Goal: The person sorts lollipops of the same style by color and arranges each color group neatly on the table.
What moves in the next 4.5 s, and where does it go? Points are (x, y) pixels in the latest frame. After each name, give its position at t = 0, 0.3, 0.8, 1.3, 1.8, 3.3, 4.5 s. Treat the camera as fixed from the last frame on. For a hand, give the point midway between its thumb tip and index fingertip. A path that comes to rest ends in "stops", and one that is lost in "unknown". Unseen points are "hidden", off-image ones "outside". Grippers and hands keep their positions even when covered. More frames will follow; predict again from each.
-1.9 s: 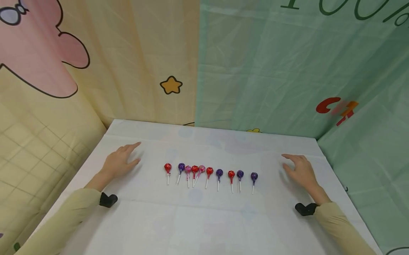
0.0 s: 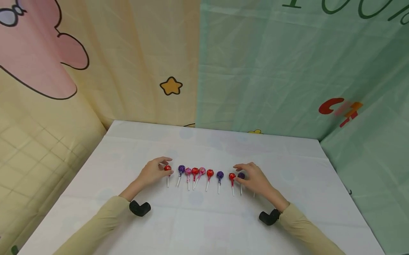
red lollipop: (167, 170) (167, 170) (167, 169) (167, 169) (168, 170) (181, 149) (193, 133)
red lollipop: (232, 178) (232, 178) (232, 177) (231, 177) (231, 177) (220, 152) (207, 132)
left hand: (170, 166) (169, 167) (168, 168) (167, 169) (166, 169) (180, 148) (192, 132)
right hand: (233, 174) (232, 175) (230, 177) (229, 178) (228, 178) (217, 153) (205, 131)

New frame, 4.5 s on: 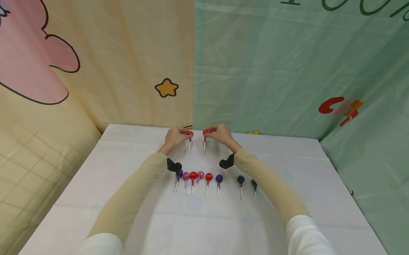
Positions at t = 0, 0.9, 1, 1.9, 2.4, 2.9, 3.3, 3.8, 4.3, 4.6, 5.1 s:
left hand: (189, 134) (193, 131) (193, 131) (195, 133) (194, 134) (193, 132) (189, 132) (184, 135) (187, 142) (188, 148) (191, 157)
right hand: (203, 134) (201, 131) (201, 131) (200, 134) (200, 134) (202, 133) (205, 134) (207, 138) (208, 146) (210, 152) (212, 160)

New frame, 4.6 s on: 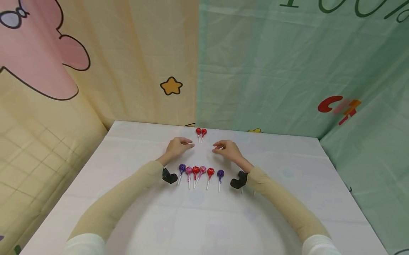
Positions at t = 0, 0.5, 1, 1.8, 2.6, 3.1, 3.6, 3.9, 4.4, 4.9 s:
left hand: (191, 144) (194, 153) (195, 161) (195, 169) stops
right hand: (212, 149) (213, 156) (213, 165) (210, 170) (208, 172) stops

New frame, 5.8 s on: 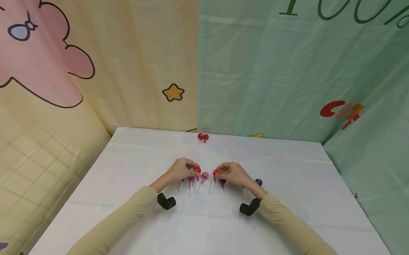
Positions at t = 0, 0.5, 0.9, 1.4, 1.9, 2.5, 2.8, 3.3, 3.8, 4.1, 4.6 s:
red lollipop: (197, 172) (199, 165) (204, 161) (208, 155) (210, 149) (214, 142) (215, 139) (218, 136) (221, 137) stops
red lollipop: (216, 174) (220, 169) (225, 164) (228, 159) (228, 153) (228, 145) (227, 142) stops
left hand: (198, 172) (199, 165) (204, 160) (208, 154) (210, 149) (213, 142) (214, 139) (217, 135) (220, 136) stops
right hand: (214, 175) (219, 169) (223, 164) (227, 158) (227, 153) (227, 144) (226, 141) stops

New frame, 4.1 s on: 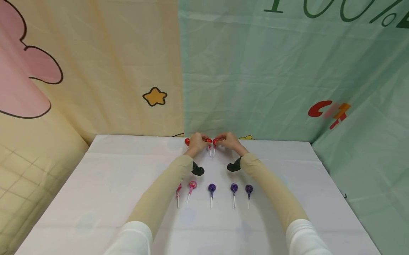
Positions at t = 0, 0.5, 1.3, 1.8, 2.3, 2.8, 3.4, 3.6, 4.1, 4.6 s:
left hand: (208, 141) (208, 142) (208, 144) (205, 143) (199, 143) (185, 150) (174, 163) (173, 169) (170, 177) (172, 184)
right hand: (214, 141) (215, 142) (214, 143) (215, 144) (217, 146) (223, 154) (227, 165) (231, 169) (235, 178) (233, 185)

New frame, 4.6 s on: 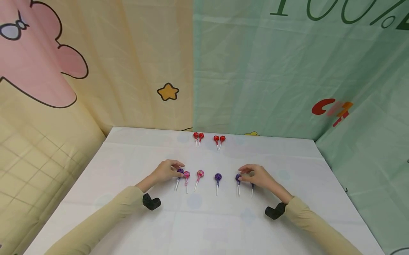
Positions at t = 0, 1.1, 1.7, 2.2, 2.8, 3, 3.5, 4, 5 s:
purple lollipop: (180, 173) (180, 173) (180, 173) (179, 173) (178, 171) (179, 167) (188, 161) (193, 155) (194, 146)
purple lollipop: (238, 178) (238, 179) (238, 179) (238, 179) (238, 176) (238, 172) (228, 162) (216, 155) (203, 147)
left hand: (181, 172) (181, 174) (180, 174) (180, 174) (179, 171) (179, 167) (188, 161) (193, 154) (193, 146)
right hand: (238, 176) (237, 180) (238, 180) (238, 180) (238, 177) (237, 173) (227, 162) (214, 155) (202, 147)

